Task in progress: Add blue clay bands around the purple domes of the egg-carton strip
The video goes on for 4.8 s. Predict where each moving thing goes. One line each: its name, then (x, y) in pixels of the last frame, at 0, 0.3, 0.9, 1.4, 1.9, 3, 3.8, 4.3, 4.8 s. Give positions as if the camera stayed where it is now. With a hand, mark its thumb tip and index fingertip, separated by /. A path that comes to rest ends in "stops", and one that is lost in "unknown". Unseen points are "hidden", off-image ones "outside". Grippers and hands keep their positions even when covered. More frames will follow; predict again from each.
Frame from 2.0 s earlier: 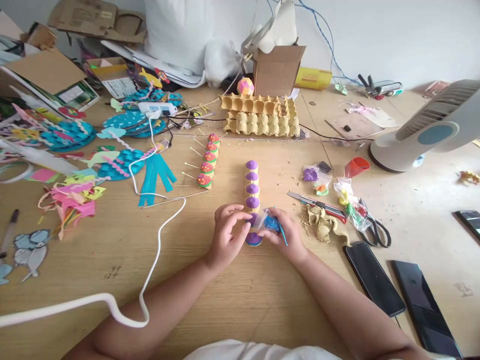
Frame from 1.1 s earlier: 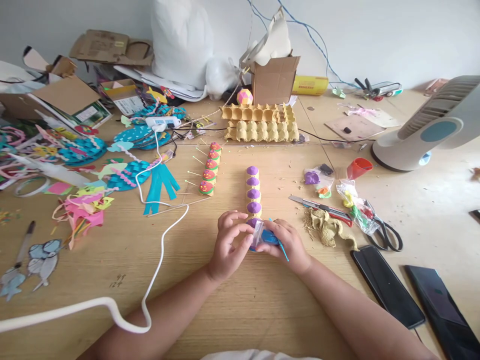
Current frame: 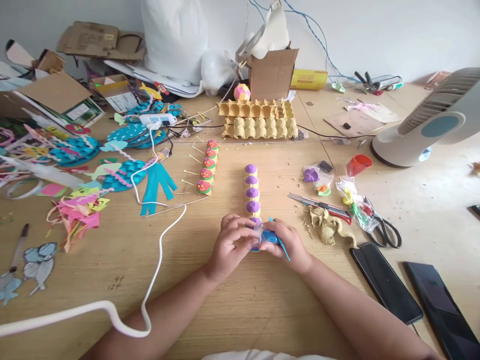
thin blue sculpting tool: (283, 247) (284, 239) (285, 239) (284, 240) (283, 254) (290, 239) (280, 241) (277, 245) (275, 247)
left hand: (255, 237)/(258, 238) (256, 238)/(259, 239) (250, 234)/(259, 232) (257, 239)/(260, 229) (259, 245)/(260, 239) (241, 229)/(244, 227) (251, 242)/(249, 228) stops
right hand: (259, 250)/(260, 229) (267, 241)/(267, 233) (267, 235)/(265, 230) (264, 241)/(266, 231) (263, 251)/(263, 243) (270, 237)/(276, 236) (262, 240)/(268, 235) (261, 244)/(264, 239) (259, 246)/(262, 238)

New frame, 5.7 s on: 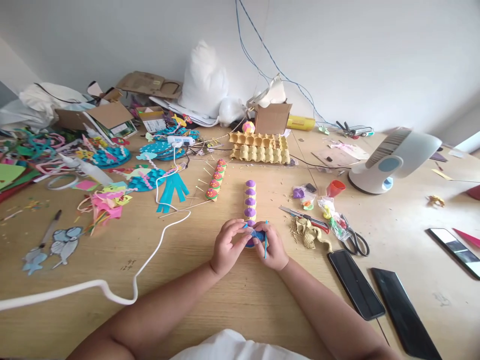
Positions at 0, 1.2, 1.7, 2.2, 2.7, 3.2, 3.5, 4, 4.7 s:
small plastic bag of blue clay: (257, 235) (260, 235) (258, 236) (259, 235) (261, 233) (274, 226) (281, 222) stops
thin blue sculpting tool: (266, 243) (269, 243) (271, 239) (275, 237) (275, 239) (270, 234) (268, 242) (269, 244) (276, 237)
small piece of blue clay: (246, 226) (248, 223) (246, 222) (245, 224) (244, 221) (248, 225) (255, 232) stops
left hand: (247, 236)/(246, 225) (253, 237)/(249, 221) (253, 236)/(247, 220) (251, 233)/(246, 224) (251, 233)/(245, 220) (229, 224)/(247, 224) (232, 229)/(254, 233) (246, 235)/(256, 228) (252, 238)/(255, 226)
right hand: (254, 240)/(254, 232) (256, 237)/(255, 234) (258, 232)/(257, 234) (262, 228)/(262, 232) (264, 227)/(262, 230) (257, 232)/(257, 217) (253, 239)/(250, 227) (256, 236)/(251, 234) (257, 228)/(255, 233)

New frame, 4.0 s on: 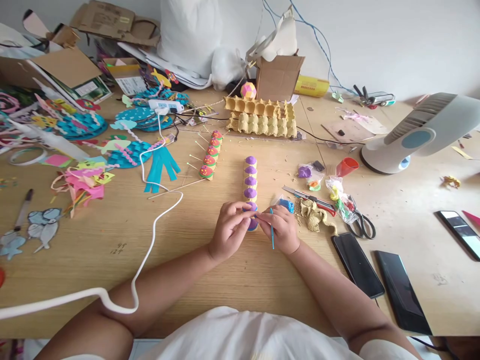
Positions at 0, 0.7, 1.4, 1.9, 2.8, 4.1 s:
thin blue sculpting tool: (272, 229) (280, 222) (279, 227) (276, 224) (275, 225) (269, 230)
left hand: (247, 220)/(258, 213) (254, 222)/(257, 211) (245, 213)/(244, 216) (245, 226)/(258, 215) (234, 218)/(256, 213) (248, 215)/(253, 219)
right hand: (257, 221)/(253, 218) (259, 213)/(257, 217) (262, 212)/(251, 216) (259, 215)/(250, 225) (257, 217)/(251, 226) (249, 228)/(250, 212)

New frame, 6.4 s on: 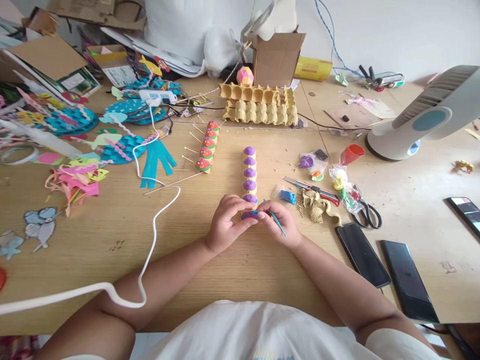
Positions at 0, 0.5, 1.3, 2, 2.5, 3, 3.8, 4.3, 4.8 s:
left hand: (255, 219)/(255, 208) (254, 216)/(253, 215) (254, 220)/(255, 217) (255, 219)/(256, 216) (254, 216)/(256, 213) (254, 217)/(256, 214) (253, 216)/(255, 214) (249, 213)/(253, 209) (249, 211)/(252, 206)

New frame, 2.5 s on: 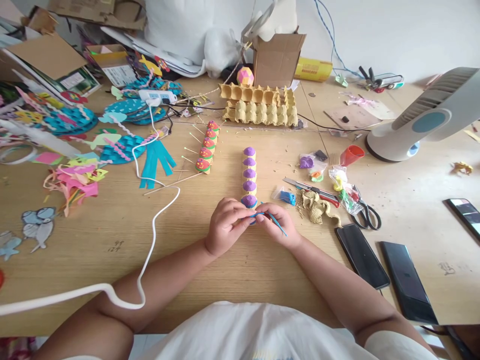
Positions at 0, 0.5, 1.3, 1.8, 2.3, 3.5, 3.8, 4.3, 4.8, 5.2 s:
right hand: (257, 217)/(253, 217) (256, 216)/(258, 223) (256, 216)/(256, 219) (260, 212)/(258, 223) (262, 207)/(261, 224) (259, 212)/(258, 219) (258, 213)/(257, 221) (259, 214)/(260, 226) (257, 213)/(257, 214) (257, 214)/(256, 216)

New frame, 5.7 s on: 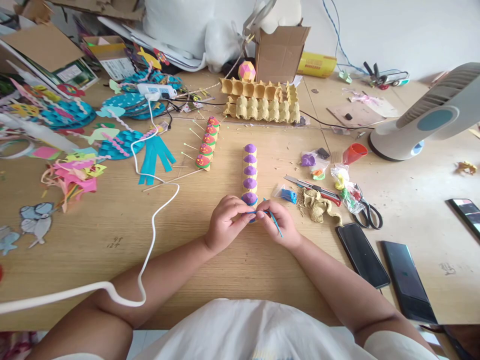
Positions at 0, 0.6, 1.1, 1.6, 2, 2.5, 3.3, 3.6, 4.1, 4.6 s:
right hand: (258, 212)/(258, 218) (258, 213)/(257, 223) (259, 213)/(262, 228) (259, 210)/(261, 227) (255, 214)/(254, 210) (257, 210)/(257, 212) (258, 211)/(257, 221) (256, 210)/(255, 213) stops

